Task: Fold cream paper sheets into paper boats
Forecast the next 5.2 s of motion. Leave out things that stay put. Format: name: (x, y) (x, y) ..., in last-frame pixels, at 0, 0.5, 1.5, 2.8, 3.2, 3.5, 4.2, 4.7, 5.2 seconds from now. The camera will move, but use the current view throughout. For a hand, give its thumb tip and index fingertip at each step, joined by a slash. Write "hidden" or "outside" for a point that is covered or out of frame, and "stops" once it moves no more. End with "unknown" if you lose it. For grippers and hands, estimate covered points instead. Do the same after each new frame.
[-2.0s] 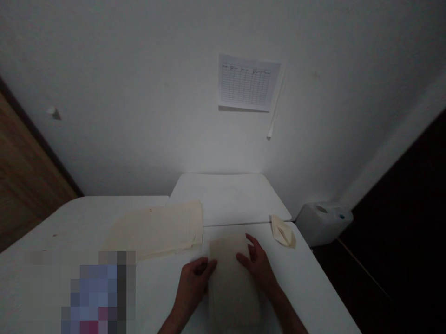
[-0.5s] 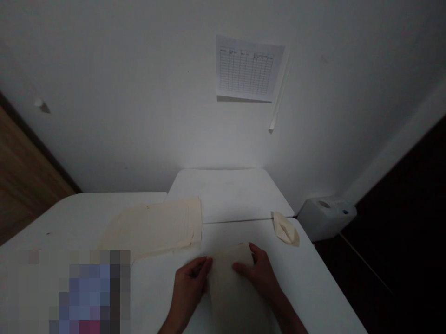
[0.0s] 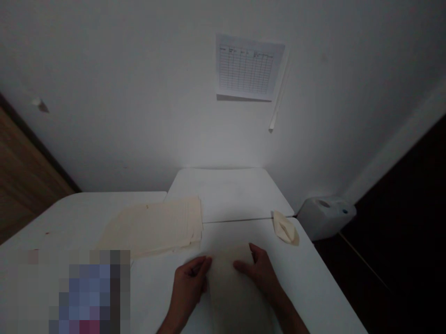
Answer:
cream paper sheet: (236, 291) (235, 293) (232, 294) (231, 282) (229, 279) (232, 267) (239, 258) (233, 260) (233, 261)
left hand: (213, 258)/(213, 263) (214, 259)/(215, 265) (211, 259)/(213, 264) (213, 260)/(213, 269) (211, 258)/(212, 266) (217, 263)/(217, 275) (223, 270)/(220, 283) (217, 272)/(214, 272) (215, 272)/(214, 276)

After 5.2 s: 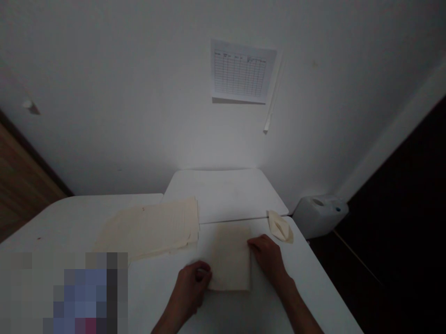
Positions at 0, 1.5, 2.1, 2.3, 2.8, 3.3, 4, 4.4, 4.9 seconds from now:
left hand: (212, 271)/(211, 275) (227, 323)/(234, 296) (235, 328)/(244, 300) (235, 329)/(243, 301) (235, 329)/(244, 301) (237, 331)/(245, 301) (238, 327)/(244, 299) (239, 327)/(245, 298) (234, 320)/(244, 299)
right hand: (253, 244)/(247, 244) (248, 289)/(247, 258) (249, 287)/(247, 261) (249, 285)/(247, 261) (246, 279)/(247, 250) (249, 247)/(254, 237) (253, 234)/(253, 231) (247, 236)/(254, 227) (228, 263)/(218, 255)

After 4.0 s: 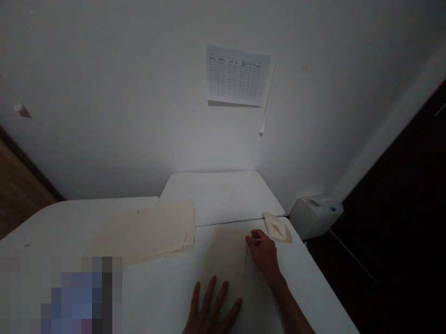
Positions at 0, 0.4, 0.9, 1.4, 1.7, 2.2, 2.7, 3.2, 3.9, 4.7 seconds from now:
cream paper sheet: (226, 263) (225, 264) (226, 265) (227, 265) (226, 266) (225, 267) (225, 264) (227, 263) (225, 260) (228, 274)
left hand: (235, 331)/(241, 301) (237, 330)/(243, 300) (232, 323)/(241, 301) (233, 326)/(241, 301) (235, 331)/(241, 301) (231, 323)/(240, 300) (225, 313)/(237, 294) (210, 252)/(210, 256) (209, 256)/(207, 263) (201, 261)/(205, 261)
right hand: (249, 235)/(250, 232) (243, 237)/(251, 228) (224, 265)/(215, 257) (225, 249)/(218, 232) (223, 243)/(219, 229) (243, 246)/(244, 232) (240, 249)/(245, 232) (243, 250)/(243, 238) (243, 248)/(243, 250) (246, 252)/(243, 253)

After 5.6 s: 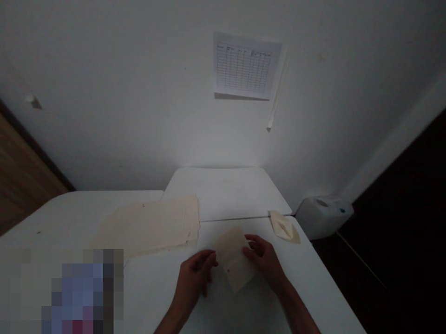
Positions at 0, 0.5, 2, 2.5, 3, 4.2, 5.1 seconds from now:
cream paper sheet: (235, 260) (231, 266) (235, 286) (236, 292) (234, 293) (231, 279) (231, 266)
left hand: (215, 254)/(216, 256) (214, 251)/(211, 252) (220, 258)/(219, 264) (220, 259)/(220, 268) (218, 259)/(218, 269) (216, 256)/(214, 255) (221, 261)/(219, 276)
right hand: (244, 249)/(242, 239) (236, 257)/(235, 242) (236, 255)/(237, 251) (241, 250)/(240, 259) (241, 249)/(239, 256) (239, 253)/(239, 260) (241, 249)/(240, 257)

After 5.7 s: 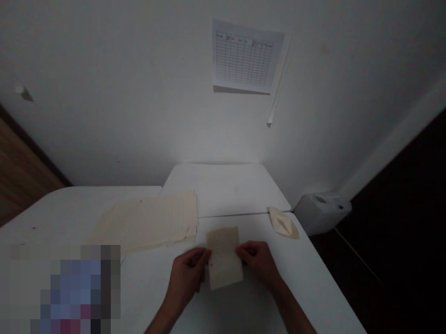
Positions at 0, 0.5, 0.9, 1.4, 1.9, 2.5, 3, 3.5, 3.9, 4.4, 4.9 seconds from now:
cream paper sheet: (224, 258) (226, 249) (225, 248) (222, 245) (224, 264) (224, 266) (223, 265) (223, 265) (225, 266) (225, 267) (220, 272)
left hand: (212, 250)/(212, 258) (216, 254)/(216, 268) (215, 253)/(215, 265) (212, 251)/(212, 260) (215, 265)/(207, 282) (206, 268)/(205, 275) (209, 309)/(231, 294) (217, 307)/(235, 294) (211, 297)/(218, 291) (212, 291)/(219, 298) (207, 279)/(211, 280)
right hand: (236, 249)/(235, 254) (239, 244)/(237, 249) (238, 246)/(237, 255) (235, 249)/(235, 258) (240, 247)/(234, 248) (236, 282)/(235, 256) (238, 291)/(235, 255) (243, 286)/(237, 286) (244, 291)/(238, 294) (242, 292)/(236, 290) (236, 287)/(231, 285)

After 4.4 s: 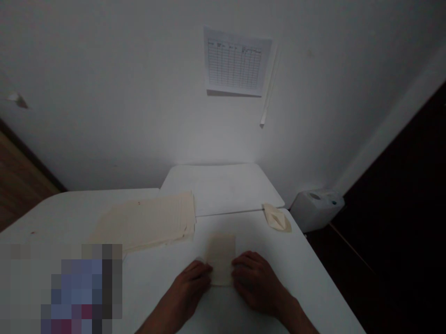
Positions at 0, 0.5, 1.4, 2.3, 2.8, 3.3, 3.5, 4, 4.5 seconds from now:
cream paper sheet: (222, 261) (217, 265) (225, 286) (227, 296) (223, 292) (223, 279) stops
left hand: (210, 283)/(217, 289) (204, 272)/(208, 273) (213, 258)/(212, 263) (218, 264)/(217, 273) (210, 258)/(210, 265) (208, 250)/(208, 255) (209, 249)/(209, 251) (208, 256)/(211, 254) (209, 265)/(211, 250)
right hand: (238, 283)/(233, 282) (233, 277)/(228, 276) (230, 251)/(228, 257) (224, 264)/(226, 265) (231, 256)/(231, 260) (233, 246)/(233, 248) (233, 245)/(233, 247) (233, 247)/(231, 249) (235, 261)/(231, 248)

